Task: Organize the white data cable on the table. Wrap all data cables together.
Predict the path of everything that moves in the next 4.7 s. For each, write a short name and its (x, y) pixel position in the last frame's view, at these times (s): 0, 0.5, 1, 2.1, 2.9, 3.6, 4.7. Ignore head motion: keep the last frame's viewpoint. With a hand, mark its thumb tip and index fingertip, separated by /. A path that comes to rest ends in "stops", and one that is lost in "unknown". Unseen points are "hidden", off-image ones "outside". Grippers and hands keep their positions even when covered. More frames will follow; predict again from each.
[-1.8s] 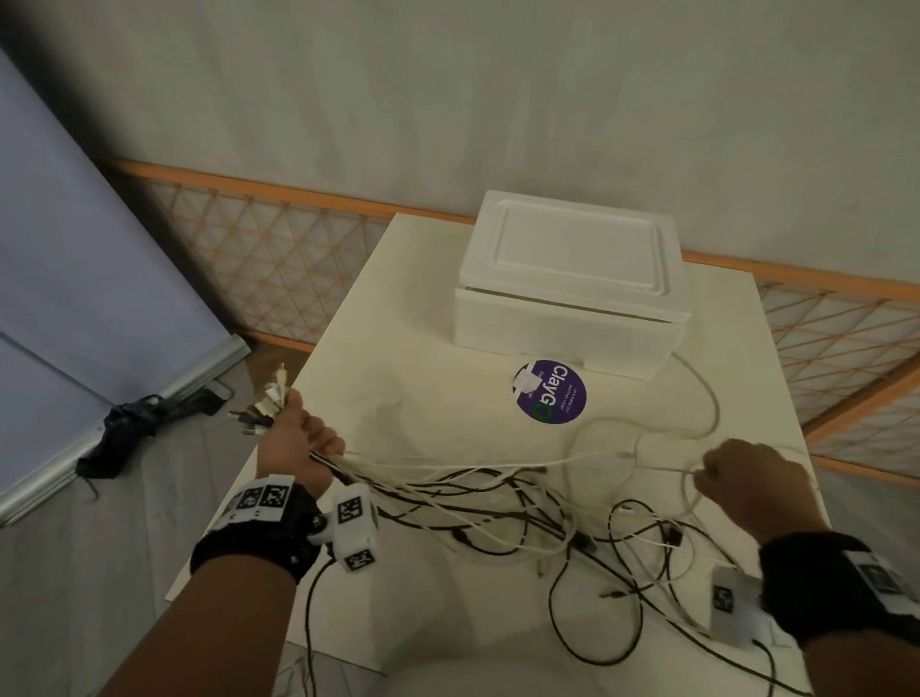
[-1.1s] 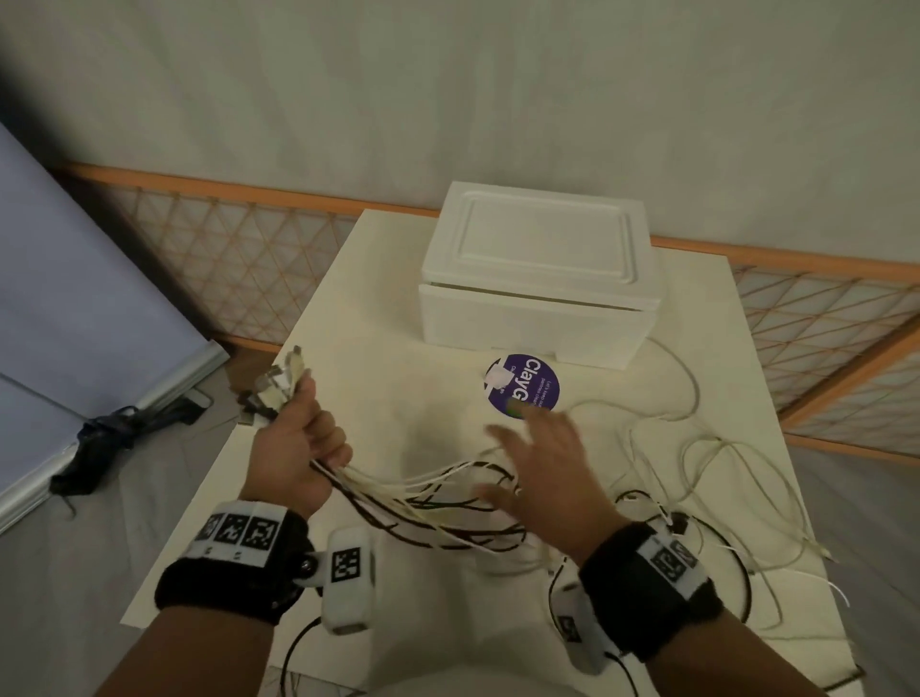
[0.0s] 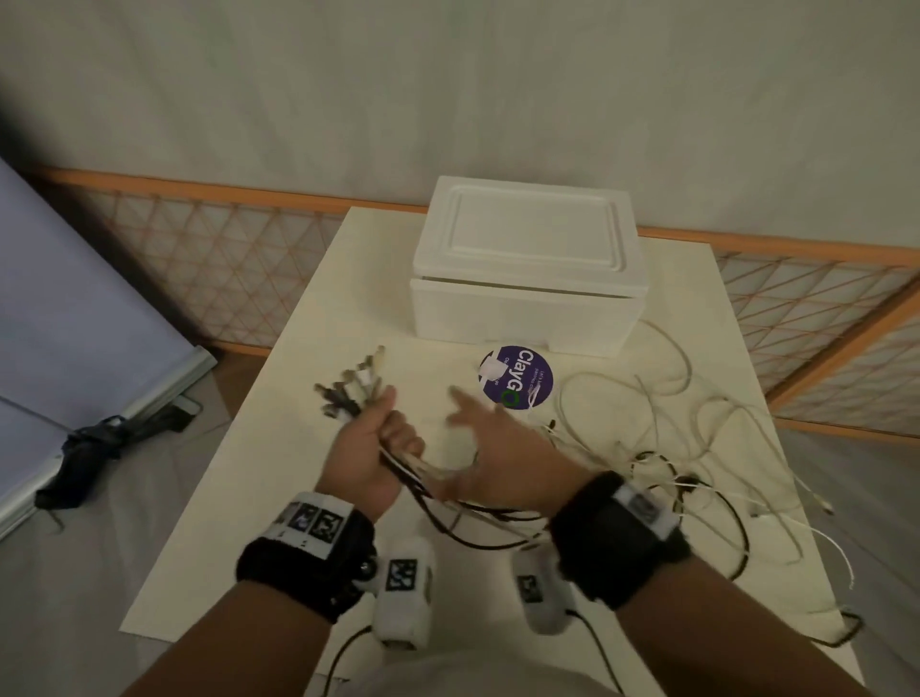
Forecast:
bundle of white and black data cables: (460, 510) (436, 446) (468, 426) (491, 405) (484, 289) (458, 282) (434, 263)
left hand: (397, 387)/(384, 414) (364, 375)/(367, 384) (477, 443)/(501, 356) (494, 407)/(488, 362) (403, 228)/(374, 261) (368, 168)/(350, 194) (361, 180)/(333, 207)
right hand: (439, 489)/(452, 399) (480, 455)/(478, 441) (470, 417)/(466, 412) (480, 403)/(476, 385) (584, 456)/(610, 379) (547, 477)/(555, 474) (420, 389)/(422, 410)

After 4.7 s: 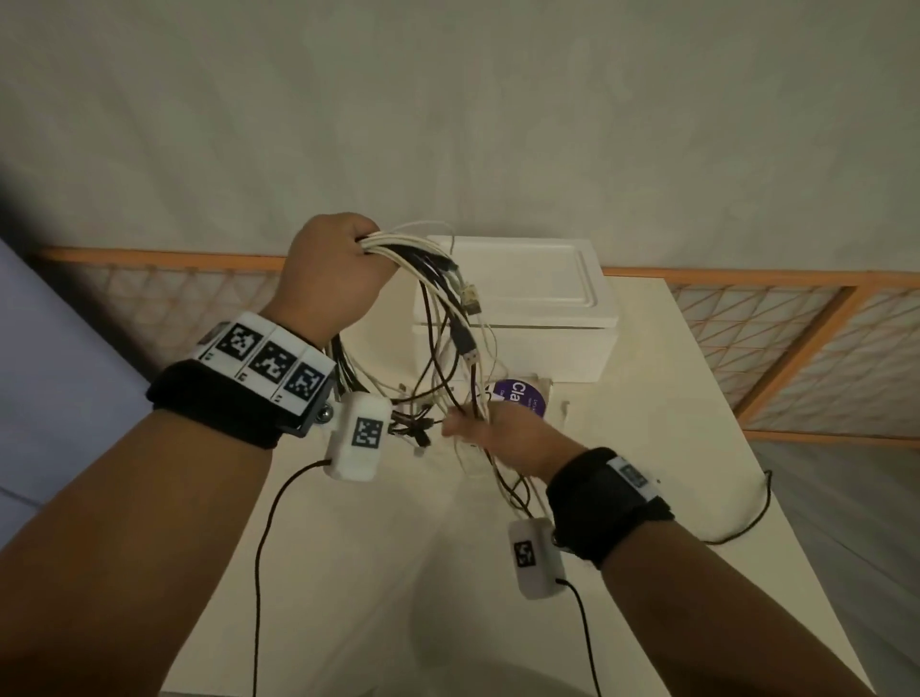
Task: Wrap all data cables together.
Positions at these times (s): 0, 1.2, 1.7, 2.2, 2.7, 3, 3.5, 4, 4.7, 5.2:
bundle of white and black data cables: (453, 309) (459, 317) (442, 354) (442, 366) (455, 363) (463, 346) (410, 319) (423, 334) (415, 339) (369, 327)
left hand: (397, 249)/(381, 271) (443, 322)/(442, 329) (429, 355)/(403, 368) (437, 384)/(419, 377) (449, 363)/(423, 379) (448, 342)/(435, 364) (343, 271)/(339, 297) (361, 296)/(359, 319) (361, 285)/(357, 310) (326, 277)/(333, 308)
right hand: (445, 415)/(444, 436) (446, 344)/(451, 232) (451, 368)/(465, 368) (455, 375)/(463, 372) (460, 398)/(474, 338) (474, 369)/(475, 344) (572, 456)/(561, 445) (600, 466)/(596, 427) (470, 415)/(458, 411) (537, 472)/(534, 477)

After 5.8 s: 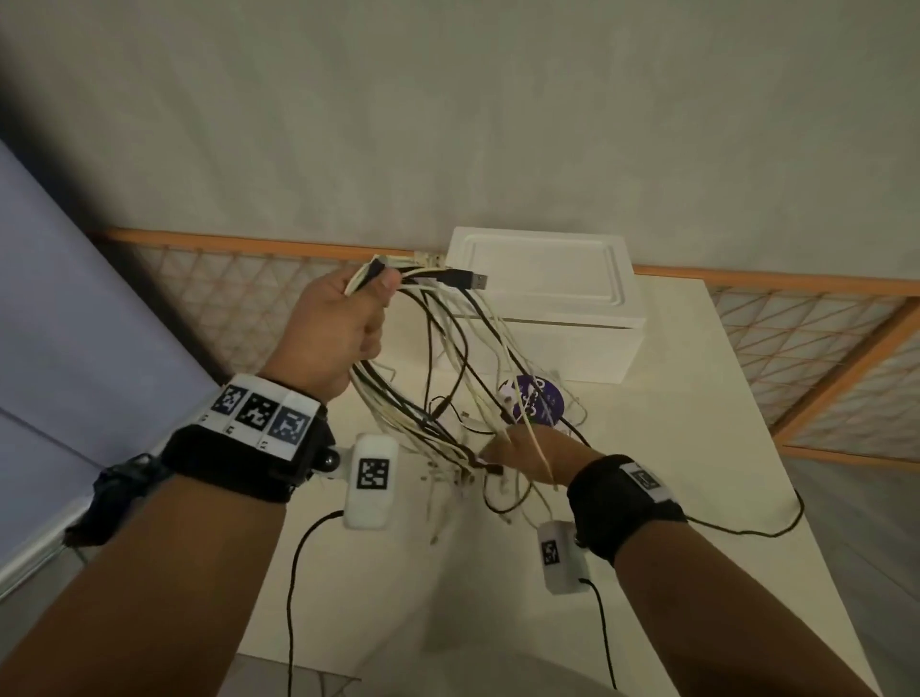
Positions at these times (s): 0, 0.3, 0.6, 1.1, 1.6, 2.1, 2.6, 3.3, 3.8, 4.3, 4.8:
bundle of white and black data cables: (438, 338) (442, 330) (435, 312) (421, 324) (420, 434) (439, 368) (427, 404) (480, 427) (441, 385) (443, 385) (471, 433)
left hand: (392, 275)/(382, 294) (392, 286)/(384, 310) (371, 266)/(363, 289) (380, 281)/(370, 303) (458, 381)/(462, 346) (443, 378)/(409, 340) (412, 350)/(408, 366) (375, 351)/(364, 373) (309, 269)/(291, 304) (278, 266)/(264, 298) (365, 314)/(357, 339)
right hand: (487, 454)/(489, 455) (552, 466)/(546, 407) (599, 445)/(603, 435) (562, 509)/(543, 491) (456, 370)/(404, 308) (466, 365)/(473, 370) (452, 431)/(452, 421) (556, 480)/(564, 399) (537, 439)/(535, 430) (579, 446)/(579, 434) (581, 468)/(601, 401)

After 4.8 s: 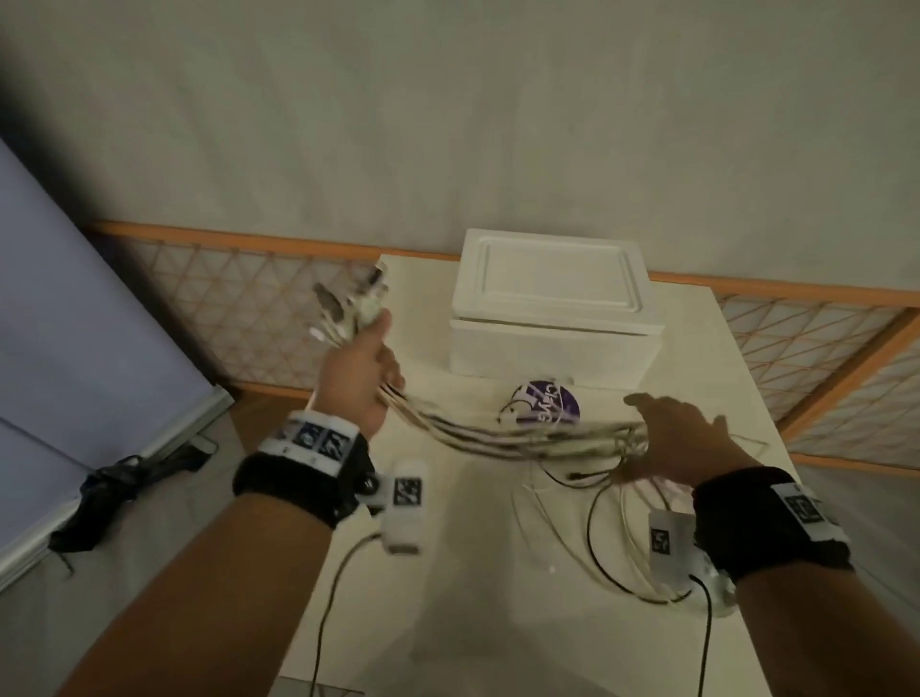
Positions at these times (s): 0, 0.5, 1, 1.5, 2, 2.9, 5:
bundle of white and black data cables: (503, 441) (472, 482) (459, 499) (472, 488) (486, 485) (500, 489) (466, 489)
left hand: (393, 317)/(387, 343) (495, 433)/(499, 445) (478, 437)/(481, 431) (478, 424)/(482, 432) (476, 388)/(470, 381) (472, 411)/(474, 374) (464, 434)/(456, 430)
right hand: (609, 476)/(625, 408) (428, 344)/(412, 364) (400, 378)/(400, 393) (413, 402)/(412, 385) (438, 436)/(418, 403) (426, 441)/(415, 436) (407, 400)/(396, 366)

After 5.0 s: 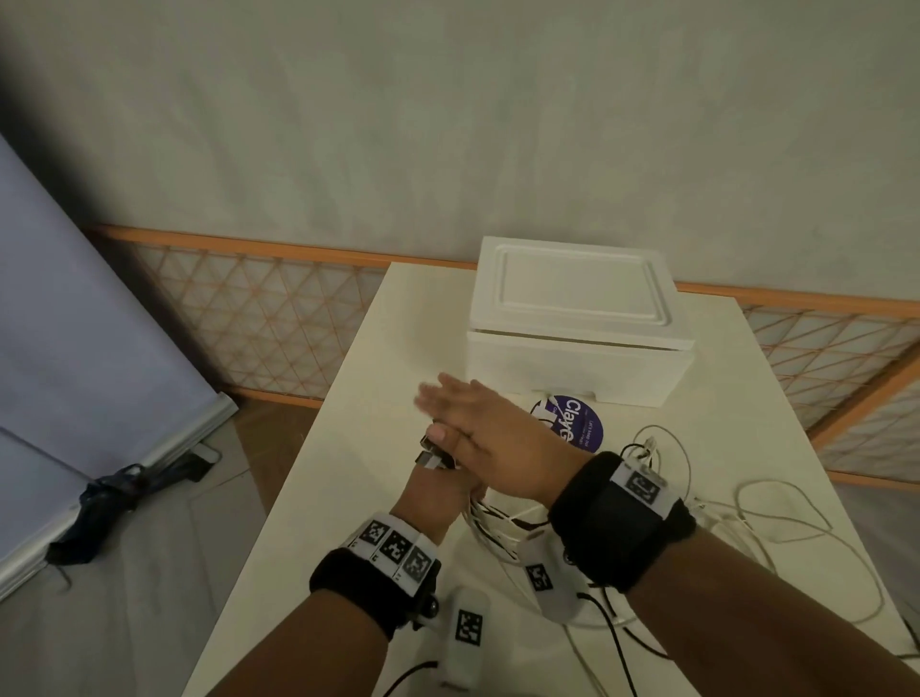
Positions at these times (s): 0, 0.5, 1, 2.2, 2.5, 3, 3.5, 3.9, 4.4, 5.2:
left hand: (488, 462)/(481, 458) (501, 468)/(461, 444) (496, 455)/(480, 478) (498, 470)/(494, 461) (489, 472)/(491, 461) (491, 463)/(492, 458) (501, 465)/(482, 473) (495, 452)/(489, 450) (495, 475)/(480, 472) (498, 468)/(484, 463)
right hand: (430, 427)/(417, 388) (417, 450)/(387, 413) (482, 356)/(461, 331) (456, 419)/(441, 412) (450, 434)/(443, 437) (457, 436)/(426, 442) (435, 407)/(416, 405) (463, 376)/(463, 399) (445, 437)/(438, 421) (448, 431)/(434, 413)

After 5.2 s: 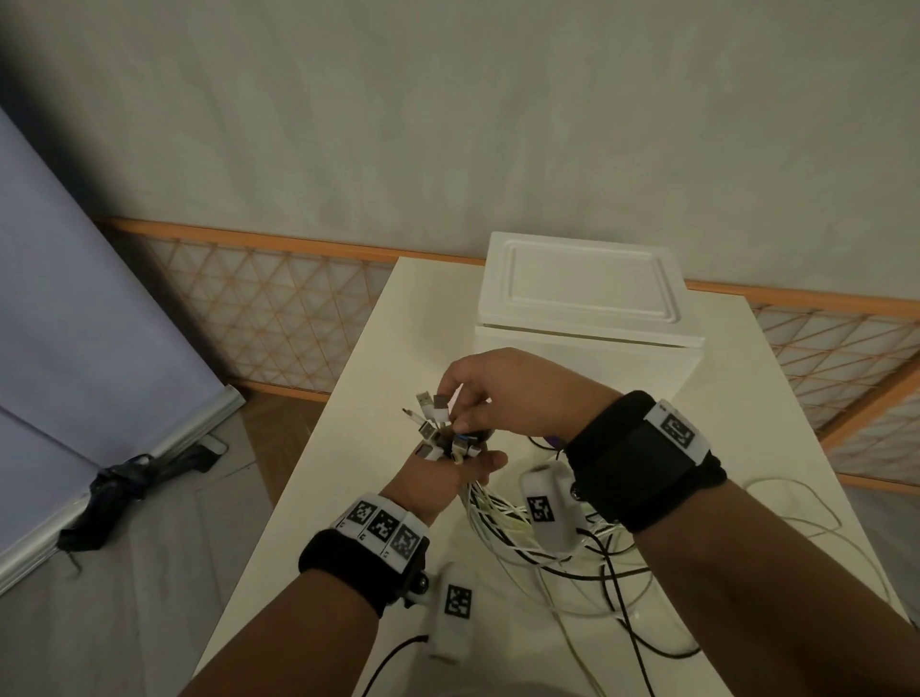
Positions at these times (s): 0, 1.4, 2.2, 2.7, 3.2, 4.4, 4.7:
bundle of white and black data cables: (496, 520) (491, 512) (492, 514) (495, 516) (497, 517) (488, 507) (483, 489)
left hand: (505, 460)/(492, 456) (510, 451)/(504, 451) (492, 457)/(492, 457) (490, 462)/(489, 456) (476, 475)/(475, 466) (478, 445)/(478, 435) (450, 394)/(458, 406)
right hand: (457, 423)/(443, 405) (441, 387)/(424, 370) (444, 438)/(431, 418) (444, 431)/(429, 430) (435, 446)/(425, 431) (403, 405)/(395, 412) (445, 451)/(435, 376)

